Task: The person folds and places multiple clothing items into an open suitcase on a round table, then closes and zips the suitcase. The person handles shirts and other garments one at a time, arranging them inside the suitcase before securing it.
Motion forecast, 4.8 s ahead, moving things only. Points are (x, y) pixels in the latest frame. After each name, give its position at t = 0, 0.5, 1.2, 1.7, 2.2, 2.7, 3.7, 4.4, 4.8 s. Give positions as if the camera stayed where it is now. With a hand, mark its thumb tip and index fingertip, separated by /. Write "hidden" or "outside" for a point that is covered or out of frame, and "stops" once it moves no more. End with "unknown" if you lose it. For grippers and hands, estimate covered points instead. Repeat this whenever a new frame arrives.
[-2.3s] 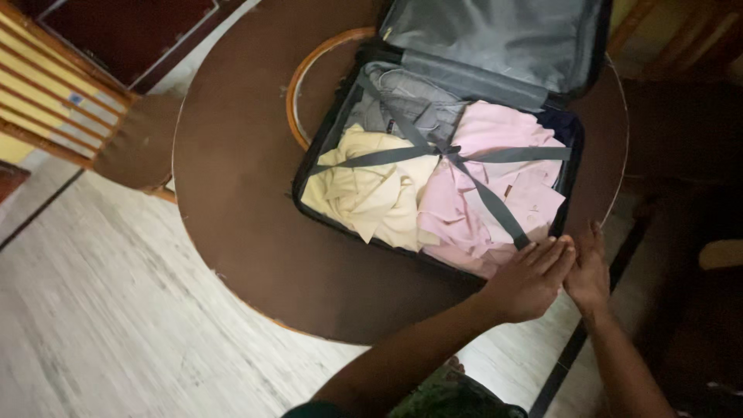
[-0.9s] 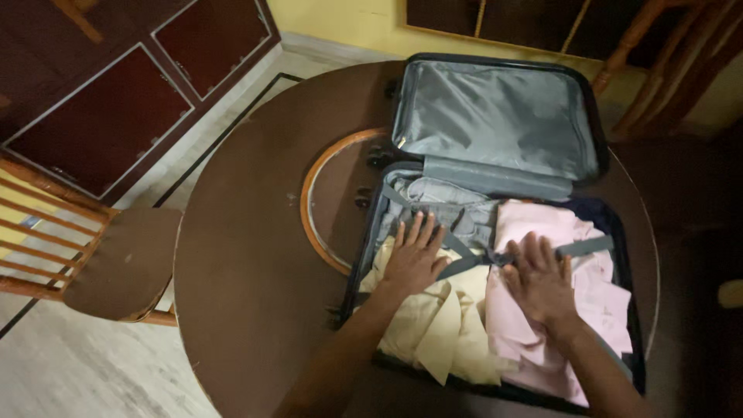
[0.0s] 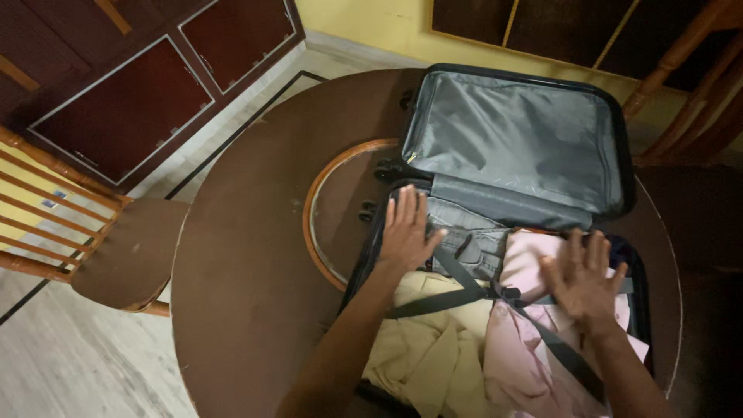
black hard-shell suitcase: (505, 250) (505, 250) (505, 250) (512, 227) (512, 224) (499, 252) (499, 246) (499, 246) (517, 242)
left hand: (445, 234)/(422, 195) (464, 311)/(455, 257) (454, 236)/(438, 199) (441, 167)/(422, 145) (427, 143)/(404, 126) (429, 154)/(409, 136) (439, 209)/(424, 184) (431, 237)/(426, 211) (434, 186)/(430, 177)
right hand: (542, 265)/(574, 232) (492, 305)/(514, 257) (572, 279)/(592, 249) (610, 197)/(618, 191) (609, 178)/(622, 151) (582, 200)/(616, 186) (568, 255)/(580, 245) (576, 281)/(588, 275) (623, 235)/(645, 240)

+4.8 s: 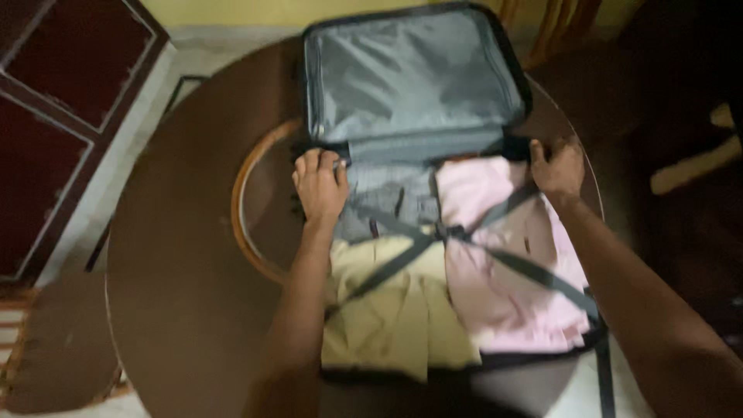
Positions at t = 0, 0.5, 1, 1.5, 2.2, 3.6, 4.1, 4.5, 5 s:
black hard-shell suitcase: (439, 192) (432, 180) (428, 173) (430, 168) (438, 146) (443, 265) (403, 289) (407, 270) (383, 266)
left hand: (343, 167)/(336, 159) (318, 136)/(292, 124) (297, 134)/(298, 143) (300, 126)/(295, 129) (299, 126)/(286, 137) (275, 240)/(301, 237) (243, 302)/(280, 288) (254, 304)/(275, 290) (240, 284)/(259, 273)
right hand: (530, 144)/(549, 141) (508, 116)/(529, 104) (517, 111)/(527, 104) (528, 140)/(524, 130) (563, 138)/(569, 113) (609, 206)/(581, 198) (546, 243)/(541, 227) (541, 226)/(527, 232) (518, 232)/(499, 236)

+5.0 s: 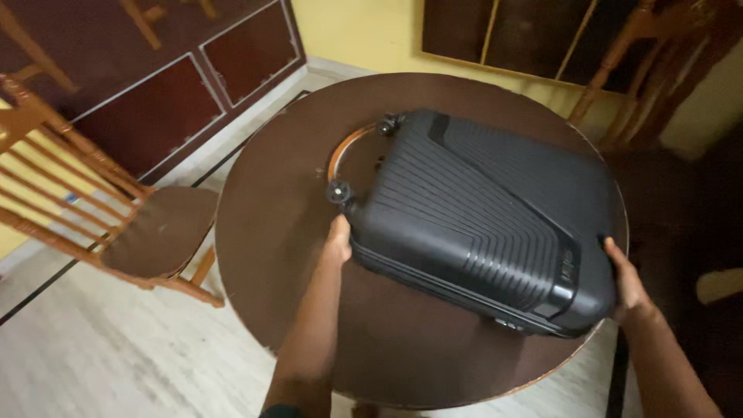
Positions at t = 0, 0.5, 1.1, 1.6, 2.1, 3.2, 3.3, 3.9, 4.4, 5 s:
black hard-shell suitcase: (485, 221) (486, 217) (471, 199) (473, 191) (490, 198) (489, 195) (488, 194) (469, 193) (472, 205) (463, 218)
left hand: (349, 214)/(364, 214) (346, 189)/(361, 199) (371, 165)/(368, 174) (394, 171)/(380, 168) (407, 174)/(409, 181) (418, 178)/(427, 184) (419, 181)/(424, 178) (406, 199)/(416, 186) (437, 207)/(438, 193) (448, 196)/(456, 185)
right hand: (609, 238)/(583, 251) (599, 242)/(593, 257) (497, 236)/(541, 226) (463, 229)/(513, 217) (470, 217)/(516, 212) (413, 187)/(446, 176) (413, 186)/(448, 175) (382, 185)/(414, 160) (376, 202)/(416, 169) (381, 220)/(424, 188)

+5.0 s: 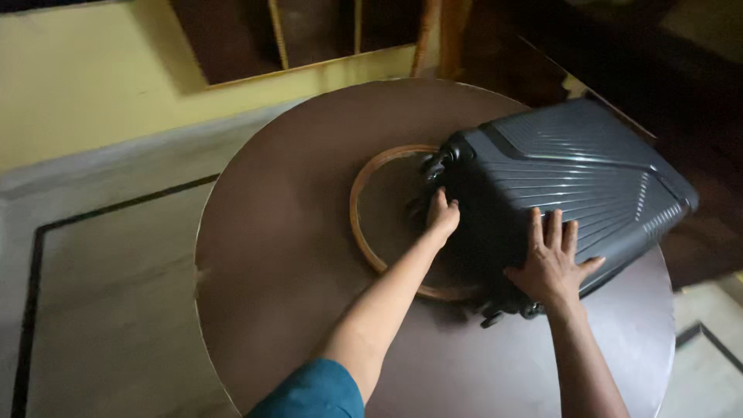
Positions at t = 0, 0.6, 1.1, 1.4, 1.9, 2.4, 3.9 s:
black hard-shell suitcase: (557, 203) (563, 207) (570, 221) (573, 237) (584, 226) (597, 219) (583, 207)
left hand: (456, 200)/(443, 185) (436, 180)/(439, 176) (471, 193)/(472, 181) (488, 205)/(499, 188) (510, 203)/(530, 189) (521, 199)/(541, 186) (483, 234)/(485, 236)
right hand: (505, 274)/(538, 206) (504, 262)/(554, 216) (504, 245)/(562, 207) (451, 245)/(486, 211) (458, 207)/(500, 204) (500, 204)/(524, 217) (507, 233)/(536, 250)

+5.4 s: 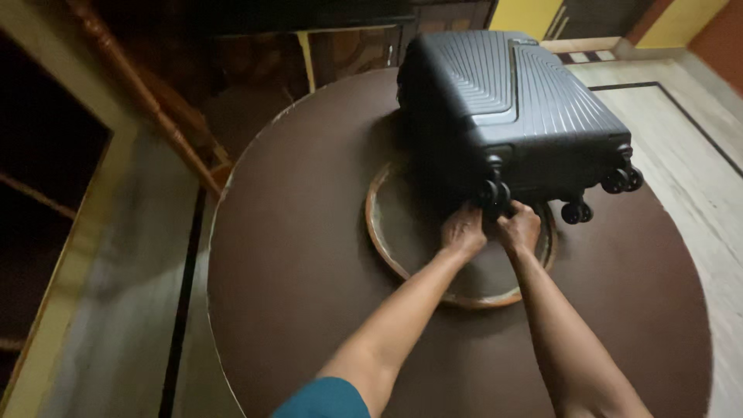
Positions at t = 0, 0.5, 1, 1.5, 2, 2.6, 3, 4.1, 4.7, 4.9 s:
black hard-shell suitcase: (511, 122) (486, 104) (508, 96) (509, 86) (501, 93) (479, 102) (481, 107) (456, 122) (457, 124) (453, 129)
left hand: (478, 227)/(481, 209) (468, 196)/(469, 174) (473, 193)/(474, 164) (479, 181)/(483, 155) (536, 177)/(541, 150) (527, 197)/(529, 171) (524, 205)/(522, 174) (506, 157)/(508, 126) (499, 167)/(490, 147) (499, 171)/(491, 151)
right hand: (498, 212)/(505, 207) (475, 183)/(484, 180) (515, 176)/(514, 168) (532, 159)/(533, 159) (543, 166)/(542, 164) (540, 175)/(539, 176) (545, 174)/(542, 173) (498, 187)/(496, 187) (506, 176)/(505, 172) (504, 178)/(503, 174)

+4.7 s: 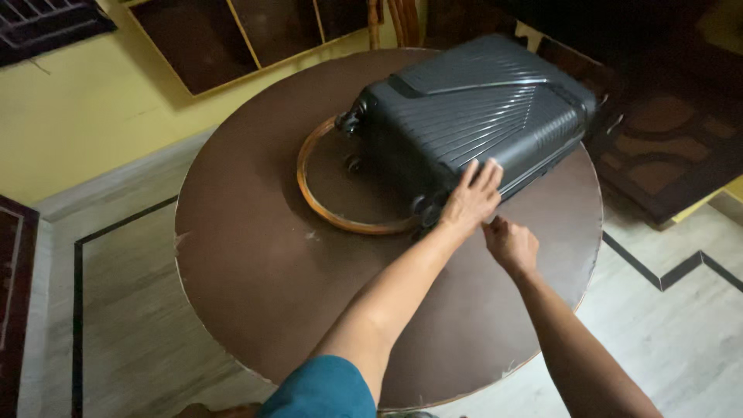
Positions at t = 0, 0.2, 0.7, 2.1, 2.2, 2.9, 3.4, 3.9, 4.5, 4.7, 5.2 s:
black hard-shell suitcase: (470, 130) (461, 129) (467, 132) (499, 105) (497, 102) (494, 101) (501, 107) (479, 107) (456, 133) (448, 132) (445, 125)
left hand: (478, 205)/(491, 185) (473, 208)/(485, 185) (501, 201)/(506, 182) (550, 152)/(565, 115) (571, 145)/(583, 109) (602, 106)/(594, 84) (596, 88)/(583, 67) (565, 71)/(550, 54) (527, 48)/(511, 45) (514, 50)/(498, 54) (500, 45)/(484, 49)
right hand: (483, 224)/(492, 227) (478, 223)/(489, 227) (498, 216)/(504, 216) (572, 147)/(569, 151) (588, 138)/(584, 141) (591, 95)/(574, 97) (582, 78)/(567, 78) (536, 68)/(527, 72) (479, 59)/(478, 68) (463, 67)/(458, 78) (447, 86)/(435, 92)

